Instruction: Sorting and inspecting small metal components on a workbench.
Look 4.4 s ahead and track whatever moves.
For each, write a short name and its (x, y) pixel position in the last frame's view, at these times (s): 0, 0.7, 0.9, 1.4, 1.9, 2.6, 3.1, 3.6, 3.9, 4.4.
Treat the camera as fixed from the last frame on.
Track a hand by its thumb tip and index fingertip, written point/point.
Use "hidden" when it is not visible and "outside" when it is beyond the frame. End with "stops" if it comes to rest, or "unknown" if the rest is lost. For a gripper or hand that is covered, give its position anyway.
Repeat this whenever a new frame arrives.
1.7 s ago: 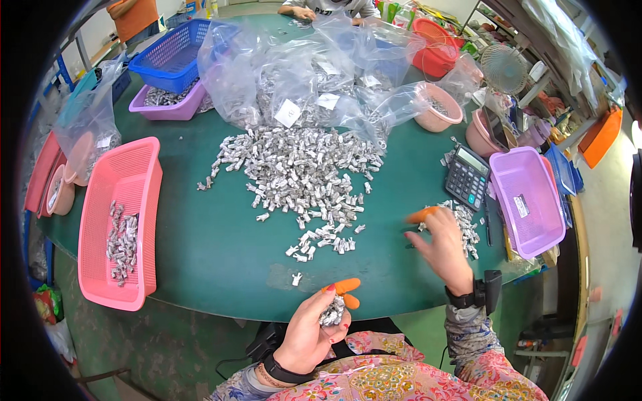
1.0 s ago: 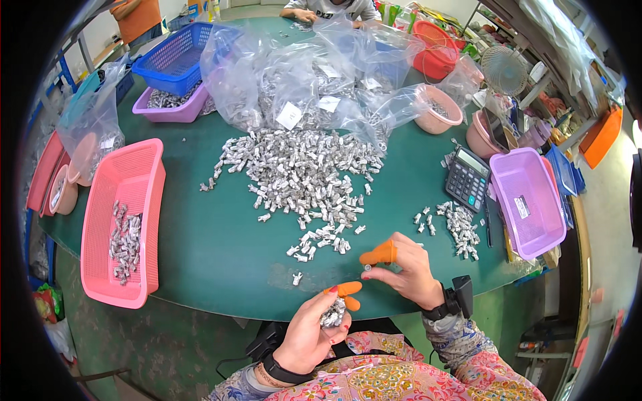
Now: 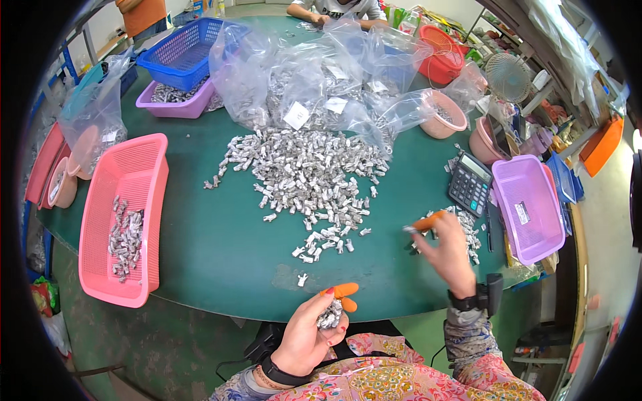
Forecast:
handful of small metal parts: (329, 316) (333, 316) (334, 316) (334, 315) (335, 315) (330, 314) (329, 314) (335, 314) (334, 317) (341, 324)
small silver metal part: (364, 232) (367, 249) (370, 254) hidden hidden hidden hidden hidden hidden hidden
small silver metal part: hidden hidden hidden hidden hidden hidden (347, 247) (357, 265) hidden hidden
small bunch of metal parts: hidden hidden hidden hidden hidden hidden hidden hidden (355, 212) (363, 256)
left hand: (328, 292)/(351, 289) (332, 292)/(355, 291) (331, 292)/(354, 291) (328, 291)/(353, 292) (330, 291)/(355, 293) (325, 290)/(350, 288) (323, 291)/(349, 289) (327, 291)/(352, 290) (326, 293)/(353, 297) (340, 297)/(359, 312)
right hand: (418, 236)/(422, 228) (372, 255)/(371, 241) (372, 261)/(371, 244) (360, 248)/(352, 239) (370, 262)/(366, 251) (420, 234)/(419, 224) (349, 254)/(353, 241) (363, 272)/(356, 254) (360, 228)/(355, 209) (382, 264)/(377, 248)

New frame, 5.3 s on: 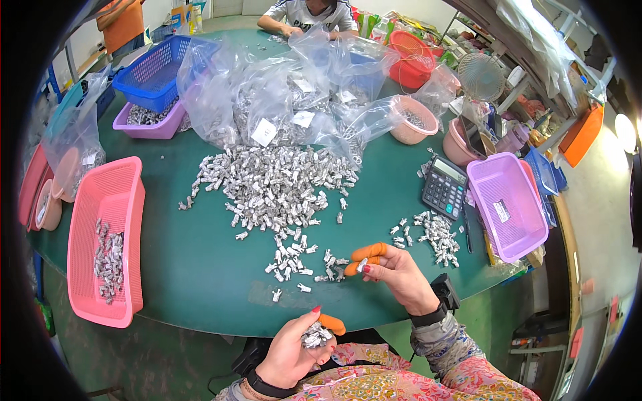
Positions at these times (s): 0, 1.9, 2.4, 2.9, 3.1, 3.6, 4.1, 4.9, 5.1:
left hand: (312, 309)/(334, 322) (312, 305)/(337, 305) stops
right hand: (366, 268)/(354, 254) (344, 280)/(332, 265) (347, 262)/(344, 250) (334, 285)/(324, 264) (329, 262)/(320, 250) (340, 271)/(334, 257) (350, 271)/(350, 260) (338, 267)/(342, 257) (341, 268)/(343, 259)

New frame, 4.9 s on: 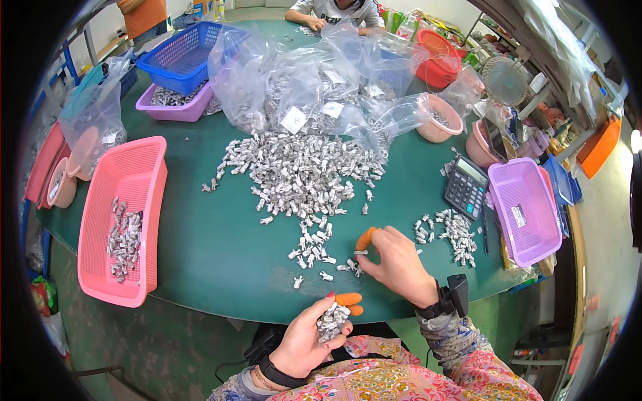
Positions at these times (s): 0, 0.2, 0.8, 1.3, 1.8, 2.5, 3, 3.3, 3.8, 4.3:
small silver metal part: hidden hidden hidden (361, 255) (361, 255) (365, 259) (369, 270) hidden hidden hidden
right hand: (359, 258)/(364, 247) (363, 259)/(366, 250) (418, 239)/(417, 225) (379, 265)/(372, 256) (382, 273)/(376, 260) (369, 264)/(366, 250) (371, 277)/(368, 246) (381, 268)/(377, 243) (360, 276)/(366, 255) (371, 283)/(368, 243)

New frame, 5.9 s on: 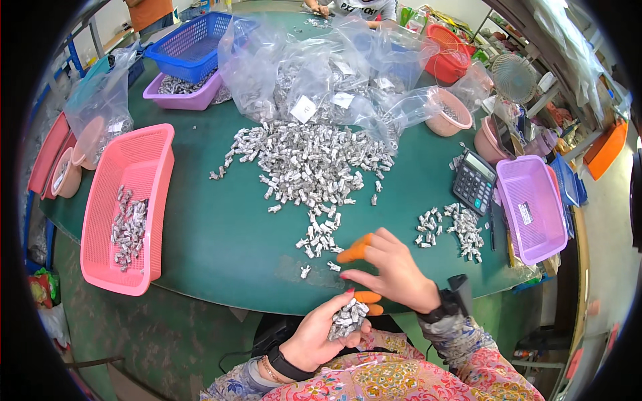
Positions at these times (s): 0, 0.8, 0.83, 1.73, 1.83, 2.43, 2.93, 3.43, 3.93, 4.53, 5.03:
handful of small metal parts: (347, 319) (346, 321) (347, 320) (318, 331) (317, 330) (344, 321) (320, 314) (310, 308) (304, 305) (300, 317) (304, 322)
small silver metal part: (333, 266) (364, 259) (364, 259) hidden hidden hidden hidden hidden hidden hidden hidden
small cluster of silver parts: (320, 239) (320, 239) (320, 239) (318, 229) (315, 225) (376, 249) stops
small silver metal part: hidden hidden hidden hidden hidden hidden hidden (471, 247) (508, 247) (462, 257) hidden
left hand: (343, 292)/(366, 300) (347, 294)/(372, 302) (348, 293)/(372, 302) (321, 301)/(339, 310) (320, 303)/(340, 313) (345, 293)/(367, 307) (318, 290)/(335, 300) (302, 289)/(318, 299) (297, 290)/(312, 300) (294, 291)/(312, 301) (300, 292)/(320, 302)
right hand: (349, 279)/(350, 260) (371, 263)/(367, 254) (371, 263)/(368, 254) (289, 283)/(286, 263) (304, 271)/(301, 257) (410, 253)/(408, 242) (486, 256)/(490, 248) (472, 254)/(477, 245) (519, 245)/(512, 237) (466, 264)/(469, 254) (448, 245)/(433, 233)

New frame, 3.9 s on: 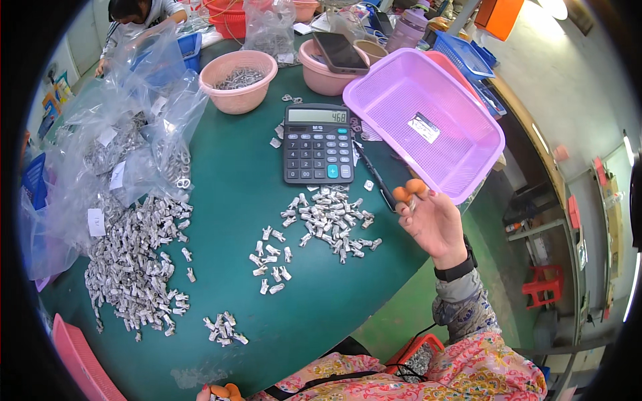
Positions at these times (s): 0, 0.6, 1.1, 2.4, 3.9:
handful of small metal parts: (219, 398) outside outside outside hidden
small silver metal part: (411, 205) (351, 252) hidden hidden hidden
left hand: (206, 387)/(220, 392) (207, 387)/(223, 389) (213, 385)/(231, 385) stops
right hand: (429, 193)/(412, 188) (363, 257)/(359, 244) (317, 259)/(283, 261) (286, 263)/(277, 249) (337, 245)/(335, 205)

